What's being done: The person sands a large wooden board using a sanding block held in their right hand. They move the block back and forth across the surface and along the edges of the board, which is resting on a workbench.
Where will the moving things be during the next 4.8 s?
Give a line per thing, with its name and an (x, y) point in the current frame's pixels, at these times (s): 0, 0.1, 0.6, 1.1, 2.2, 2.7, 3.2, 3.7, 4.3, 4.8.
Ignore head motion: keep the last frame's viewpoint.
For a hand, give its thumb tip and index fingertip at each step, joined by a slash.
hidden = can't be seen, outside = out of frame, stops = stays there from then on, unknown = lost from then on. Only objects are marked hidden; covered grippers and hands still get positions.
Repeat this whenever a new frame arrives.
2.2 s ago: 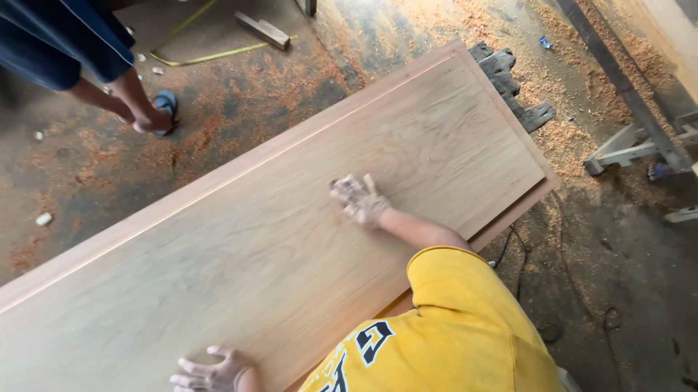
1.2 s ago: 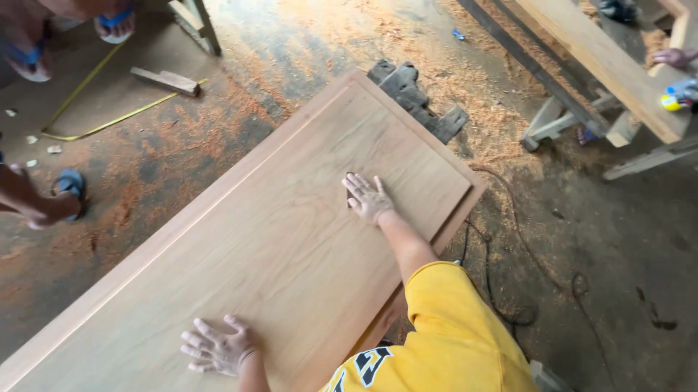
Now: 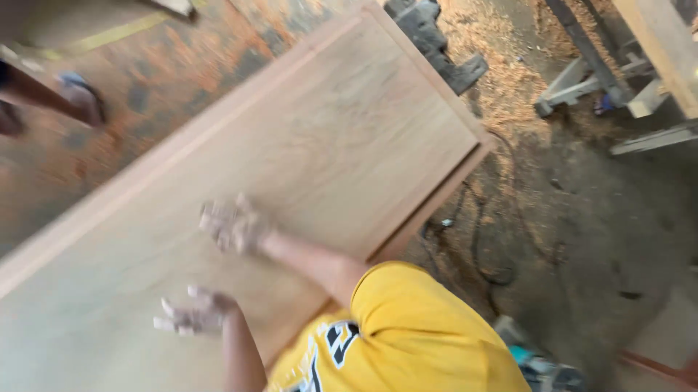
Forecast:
dark red sandpaper sanding block: (213, 218) (288, 148) (395, 113) (231, 226) (324, 146) (184, 223) (398, 69) (358, 121) (261, 141) (372, 24)
left hand: (187, 286)/(162, 299) (225, 247)/(197, 256) (246, 233)/(222, 233) (237, 252)/(215, 252) (258, 224)/(238, 239) (257, 228)/(235, 246) (265, 224)/(239, 241) (264, 223)/(238, 239) stops
right hand: (244, 191)/(212, 201) (307, 144)/(290, 136) (387, 120)/(397, 101) (237, 243)/(216, 228) (332, 155)/(316, 137) (210, 223)/(183, 214) (390, 83)/(387, 59) (353, 138)/(348, 113) (271, 161)/(254, 140) (366, 37)/(367, 5)

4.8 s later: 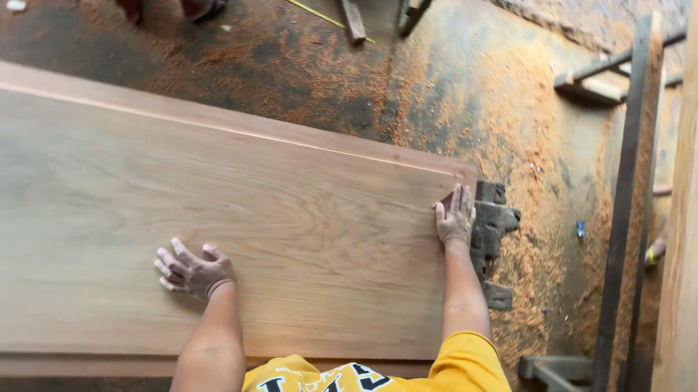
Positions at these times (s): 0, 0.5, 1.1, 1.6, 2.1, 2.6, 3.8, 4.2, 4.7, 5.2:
dark red sandpaper sanding block: (448, 201) (331, 165) (371, 215) (364, 257) (88, 223) (290, 273) (210, 304) (82, 293) outside outside
left hand: (208, 251)/(175, 242) (209, 251)/(175, 243) (206, 250)/(175, 244) (208, 258)/(212, 256) (38, 358)/outside (159, 333)/(102, 320) (249, 311)/(210, 289) (125, 298)/(83, 273) outside (61, 284)/(4, 251)
right hand: (436, 205)/(458, 186) (319, 183)/(317, 154) (349, 231)/(368, 203) (347, 268)/(362, 241) (70, 245)/(67, 211) (279, 275)/(291, 256) (333, 317)/(328, 295) (289, 286)/(292, 267) (137, 292)/(136, 265) (138, 299)/(137, 272)

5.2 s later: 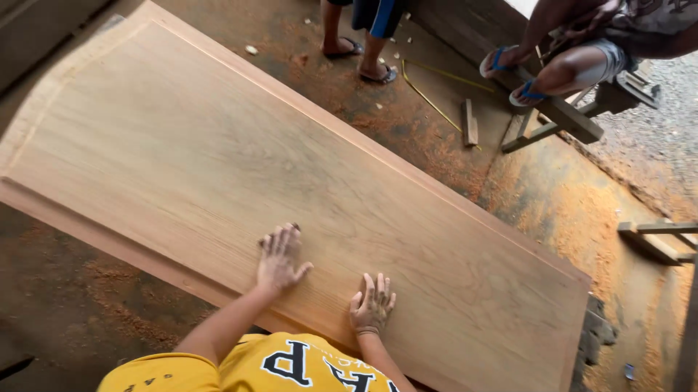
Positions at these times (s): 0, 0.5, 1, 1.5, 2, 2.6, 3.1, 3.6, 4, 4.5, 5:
dark red sandpaper sanding block: (279, 236) (223, 248) (292, 241) (320, 273) (147, 166) (22, 113) (29, 108) (32, 156) (186, 217) (311, 271) (135, 200)
left hand: (311, 262)/(296, 227) (260, 257)/(232, 234) (316, 250)/(294, 232) (324, 265)/(329, 249) (51, 150)/(21, 140) (24, 207)/(2, 198) (44, 270)/(39, 263) (54, 268)/(58, 260) (106, 259)/(107, 250) (168, 258)/(154, 239) (118, 266)/(121, 254)
right hand: (359, 291)/(368, 271) (361, 292)/(369, 272) (363, 291)/(371, 273) (320, 276)/(337, 256) (135, 180)/(141, 151) (22, 138)/(27, 108) (6, 126)/(10, 124) (10, 179)/(13, 166) (169, 258)/(159, 228) (281, 302)/(285, 274) (116, 245)/(107, 213)

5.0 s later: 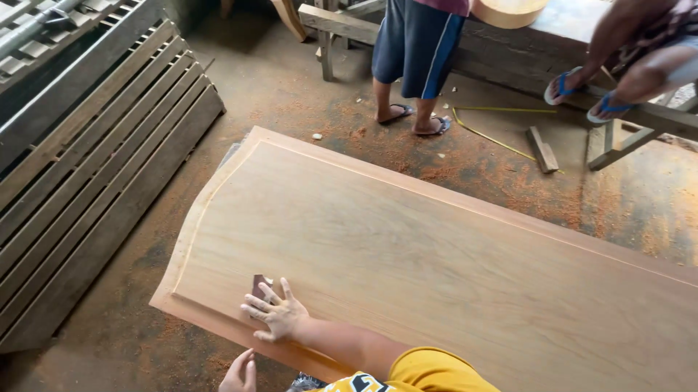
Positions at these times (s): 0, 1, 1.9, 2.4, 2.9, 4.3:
dark red sandpaper sanding block: (261, 291) outside (431, 319) (459, 326) (352, 250) (192, 230)
left hand: (250, 358)/(251, 345) (422, 350)/(413, 316) unknown
right hand: (252, 337)/(240, 307) (563, 390)/(599, 385) (404, 323)/(428, 313) (432, 327)/(455, 316) (328, 250)/(355, 244) (169, 244)/(188, 225)

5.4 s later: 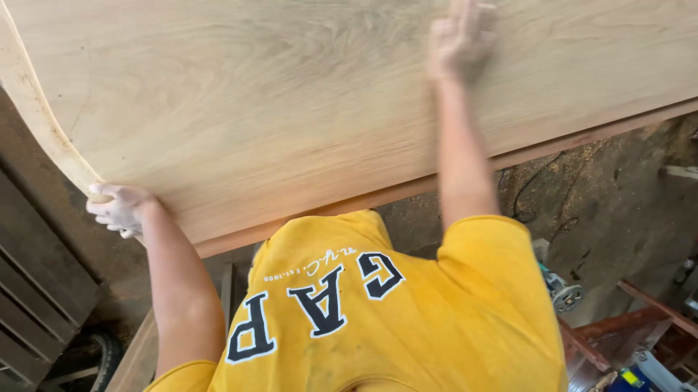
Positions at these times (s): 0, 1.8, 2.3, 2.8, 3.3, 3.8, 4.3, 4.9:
dark red sandpaper sanding block: (464, 13) hidden (49, 150) hidden hidden hidden hidden (248, 275)
left hand: (89, 190)/(91, 200) (85, 187)/(82, 199) (86, 176)/(22, 157) outside outside (23, 60)/(3, 31) (154, 252)/(136, 227) (241, 293)/(244, 270)

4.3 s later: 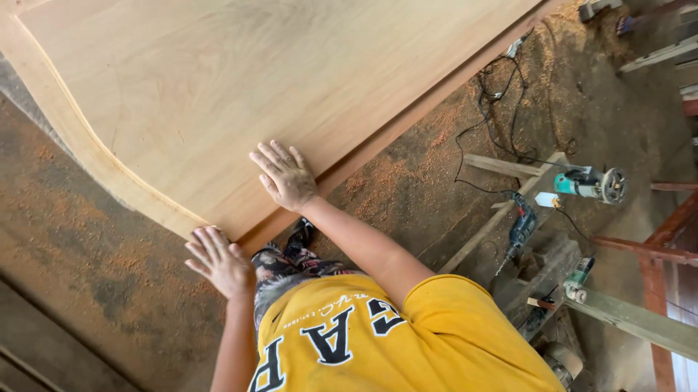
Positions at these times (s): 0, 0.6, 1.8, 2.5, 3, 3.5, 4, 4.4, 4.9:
dark red sandpaper sanding block: hidden (328, 214) (334, 169) (265, 230) (336, 169) (336, 162) (274, 215) (284, 206) (387, 123)
left hand: (232, 240)/(209, 222) (328, 236)/(324, 206) (176, 70)/(153, 48) (179, 74)/(153, 53) (175, 68)/(154, 46) (187, 54)/(164, 31) (200, 58)/(176, 36) (223, 56)/(194, 35) (267, 64)/(227, 47)
right hand: (260, 171)/(250, 149) (335, 213)/(327, 196) (330, 162)/(327, 166) (267, 208)/(275, 224) (328, 163)/(345, 176) (342, 143)/(367, 157) (258, 205)/(289, 189) (274, 197)/(298, 182) (374, 110)/(398, 106)

